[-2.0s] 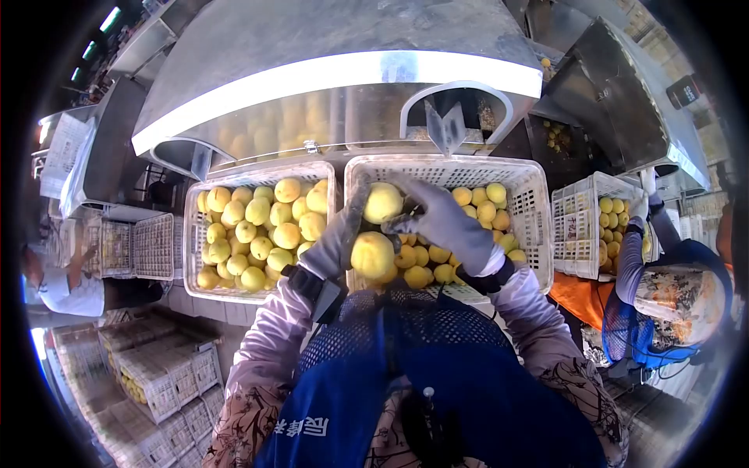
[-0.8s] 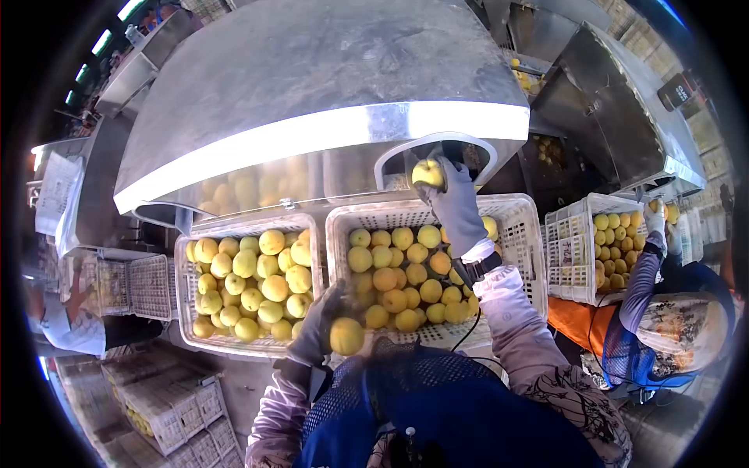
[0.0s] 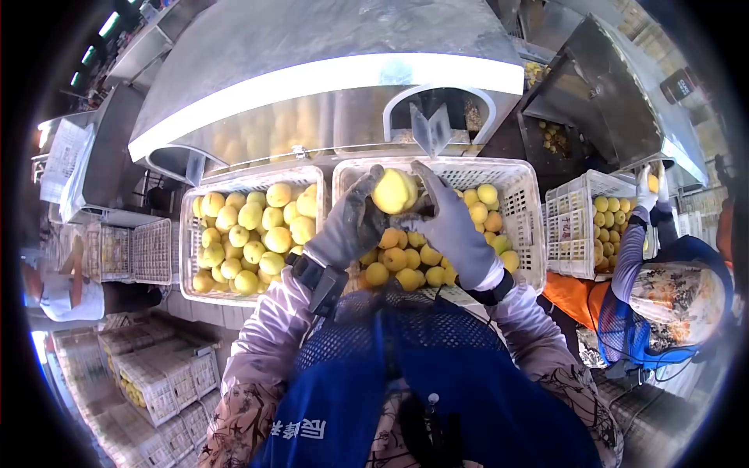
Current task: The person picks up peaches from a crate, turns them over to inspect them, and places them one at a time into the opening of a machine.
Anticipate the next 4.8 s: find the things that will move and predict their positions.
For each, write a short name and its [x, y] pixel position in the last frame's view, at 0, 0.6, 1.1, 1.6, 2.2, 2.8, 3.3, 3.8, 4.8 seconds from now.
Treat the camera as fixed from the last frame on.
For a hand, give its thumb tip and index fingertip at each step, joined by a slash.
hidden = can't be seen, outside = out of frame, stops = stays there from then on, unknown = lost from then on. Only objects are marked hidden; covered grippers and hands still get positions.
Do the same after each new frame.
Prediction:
yellow peach: [393, 191] [427, 122] hidden hidden hidden hidden hidden hidden hidden
yellow peach: hidden hidden hidden hidden [458, 196] [422, 177] [428, 128] hidden hidden
yellow peach: hidden hidden hidden hidden [416, 196] [369, 194] [328, 239] [357, 206] [421, 157]
yellow peach: hidden hidden hidden hidden [407, 228] [362, 239] [330, 276] [352, 250] [386, 221]
left hand: [375, 174]/[394, 175] [370, 188]/[394, 203] [392, 217]/[374, 197] [399, 216]/[382, 202] [418, 224]/[411, 179] [345, 184]/[375, 187] [311, 230]/[340, 235] [344, 196]/[365, 198] [397, 184]/[406, 180]
right hand: [394, 220]/[412, 164] [419, 137]/[443, 104] [457, 216]/[482, 187] [472, 198]/[491, 187] [463, 201]/[458, 179] [422, 191]/[420, 150] [416, 135]/[439, 110] [404, 179]/[419, 129] [408, 177]/[430, 134]

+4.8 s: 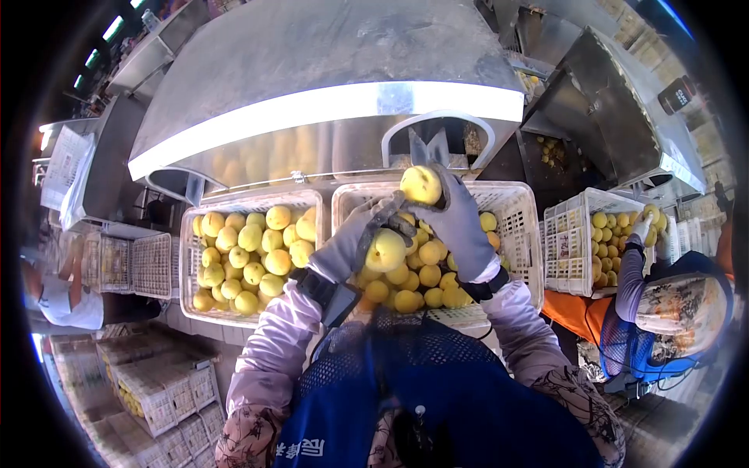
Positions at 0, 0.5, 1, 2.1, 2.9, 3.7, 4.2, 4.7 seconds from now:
yellow peach: [420, 185] [437, 130] hidden hidden hidden hidden hidden hidden
yellow peach: [385, 249] [355, 283] [385, 236] hidden hidden hidden hidden hidden
yellow peach: hidden hidden hidden hidden [464, 238] [412, 242] [430, 153] hidden
yellow peach: hidden hidden hidden hidden [402, 236] [373, 211] [337, 249] [355, 223]
yellow peach: hidden hidden hidden hidden [399, 261] [364, 257] [335, 290] [347, 268]
left hand: [396, 213]/[405, 207] [349, 243]/[367, 245] [376, 225]/[387, 209] [401, 263]/[388, 238] [410, 243]/[399, 220] [372, 237]/[373, 218] [351, 277]/[348, 255] [354, 256]/[351, 229]
right hand: [407, 205]/[429, 161] [419, 133]/[442, 116] [385, 253]/[397, 199] [442, 216]/[466, 188] [482, 231]/[464, 231] [411, 265]/[420, 210] [419, 161]/[440, 139] [400, 212]/[417, 171]

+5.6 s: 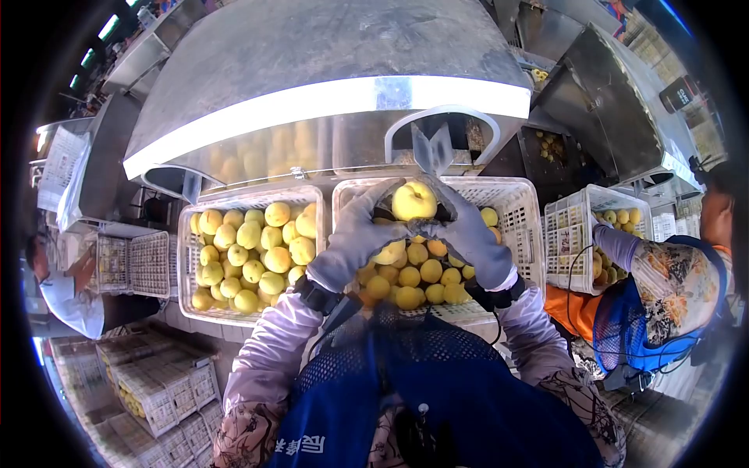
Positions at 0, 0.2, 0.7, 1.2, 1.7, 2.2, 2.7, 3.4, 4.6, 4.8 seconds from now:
yellow peach: [413, 201] [429, 170] hidden hidden hidden hidden hidden hidden hidden hidden
yellow peach: [389, 248] [396, 240] [362, 269] [406, 218] [427, 221] [435, 206] [433, 157] hidden hidden hidden
left hand: [401, 223]/[391, 177] [416, 215]/[400, 169] [375, 268]/[373, 230] [403, 218]/[405, 194] [417, 230]/[424, 208] [419, 220]/[421, 188] [392, 233]/[390, 214] [424, 286]/[423, 257] [440, 301]/[459, 285] [456, 282]/[457, 263]
right hand: [411, 226]/[420, 173] [424, 188]/[439, 149] [430, 121]/[447, 113] [406, 237]/[430, 189] [431, 247]/[442, 197] [441, 218]/[441, 184] [416, 168]/[449, 144] [477, 251]/[489, 240] [513, 221]/[487, 221] [507, 221]/[484, 218]

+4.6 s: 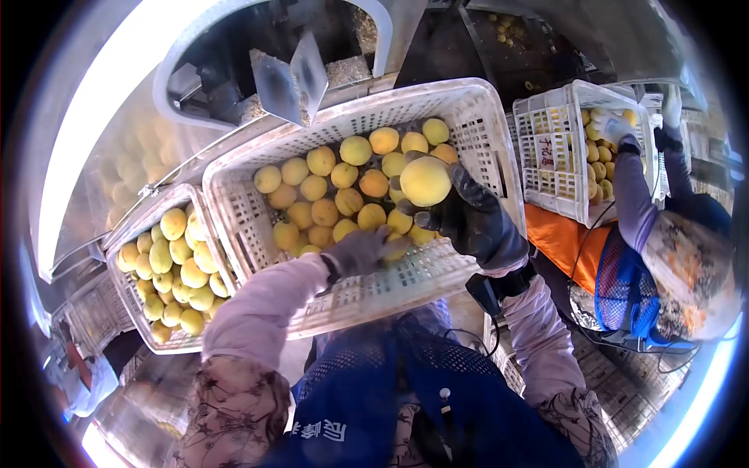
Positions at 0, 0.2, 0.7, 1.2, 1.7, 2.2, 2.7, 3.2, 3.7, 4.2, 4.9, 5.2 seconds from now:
yellow peach: [425, 181] [405, 184] [332, 252] [277, 135] [288, 73] hidden hidden hidden hidden hidden hidden hidden
yellow peach: hidden [394, 228] [259, 243] [174, 264] [220, 285] [212, 246] [262, 252] [281, 69] hidden hidden hidden hidden
yellow peach: hidden [369, 261] [280, 306] [214, 320] [245, 329] [233, 304] [254, 284] [252, 295] [237, 243] [257, 248] [283, 88] [268, 40]
left hand: [387, 263]/[408, 237] [399, 240]/[399, 211] [255, 259]/[265, 195] [166, 288]/[166, 210] [215, 298]/[214, 257] [183, 254]/[228, 236] [243, 235]/[256, 201] [253, 281]/[244, 216] [212, 243]/[235, 211] [214, 298]/[223, 221] [242, 209]/[253, 176] [284, 243]/[281, 214]
right hand: [462, 163]/[420, 163] [445, 178]/[408, 168] [321, 268]/[326, 199] [268, 169]/[273, 82] [286, 88]/[302, 42] [238, 150]/[269, 62] [272, 299]/[208, 219] [260, 90]/[298, 43] [266, 250]/[265, 158] [284, 265]/[274, 179] [273, 116]/[296, 45] [265, 80]/[301, 21]

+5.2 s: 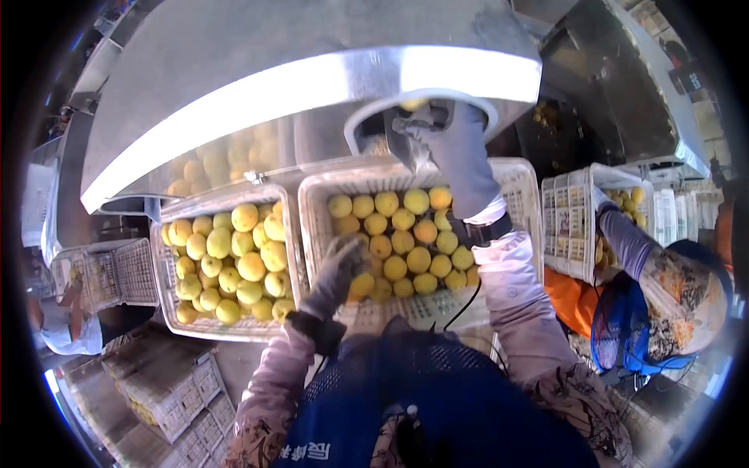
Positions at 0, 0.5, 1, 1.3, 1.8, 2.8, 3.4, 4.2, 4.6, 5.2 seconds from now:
yellow-green peach: [480, 197] [480, 197] [469, 194] [465, 196] [443, 225] [410, 145] hidden hidden hidden hidden
orange-yellow peach: [440, 198] [440, 198] [440, 194] [430, 203] [407, 227] [353, 265] [336, 265] [420, 170] [416, 157] [414, 109]
left hand: [359, 258]/[361, 234] [437, 214]/[415, 186] [448, 202]/[434, 191] [436, 211]/[435, 190] [411, 223]/[414, 210] [360, 261]/[372, 233] [355, 272]/[338, 230] [346, 185]/[378, 182] [393, 187]/[397, 154] [382, 261]/[384, 236]
right hand: [406, 130]/[434, 98] [461, 200]/[484, 183] [464, 184]/[476, 178] [460, 191]/[454, 181] [435, 240]/[442, 200] [391, 158]/[424, 117] [390, 213]/[412, 159] [398, 190]/[432, 143] [400, 175]/[425, 129] [396, 122]/[429, 90]

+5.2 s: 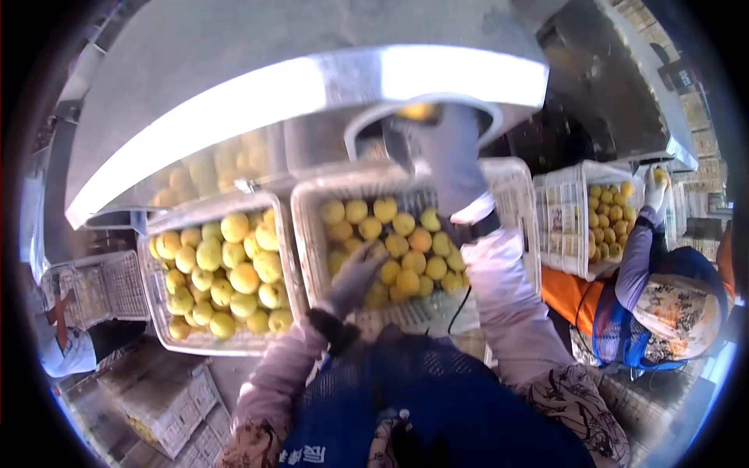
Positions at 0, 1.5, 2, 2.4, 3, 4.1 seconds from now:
yellow peach: hidden [493, 251] [455, 272] [430, 205] hidden hidden
yellow-green peach: hidden [440, 216] [416, 301] [335, 301] [318, 281] [408, 142]
orange-yellow peach: hidden [424, 246] [400, 336] [334, 345] [324, 323] [355, 273]
left hand: [380, 267]/[380, 242] [436, 209]/[447, 212] [404, 307]/[428, 263] [317, 316]/[345, 265] [296, 289]/[327, 263] [352, 229]/[365, 215]
right hand: [396, 125]/[429, 91] [492, 261]/[497, 235] [469, 279]/[447, 248] [403, 233]/[445, 172] [385, 119]/[426, 91] [390, 154]/[423, 115]

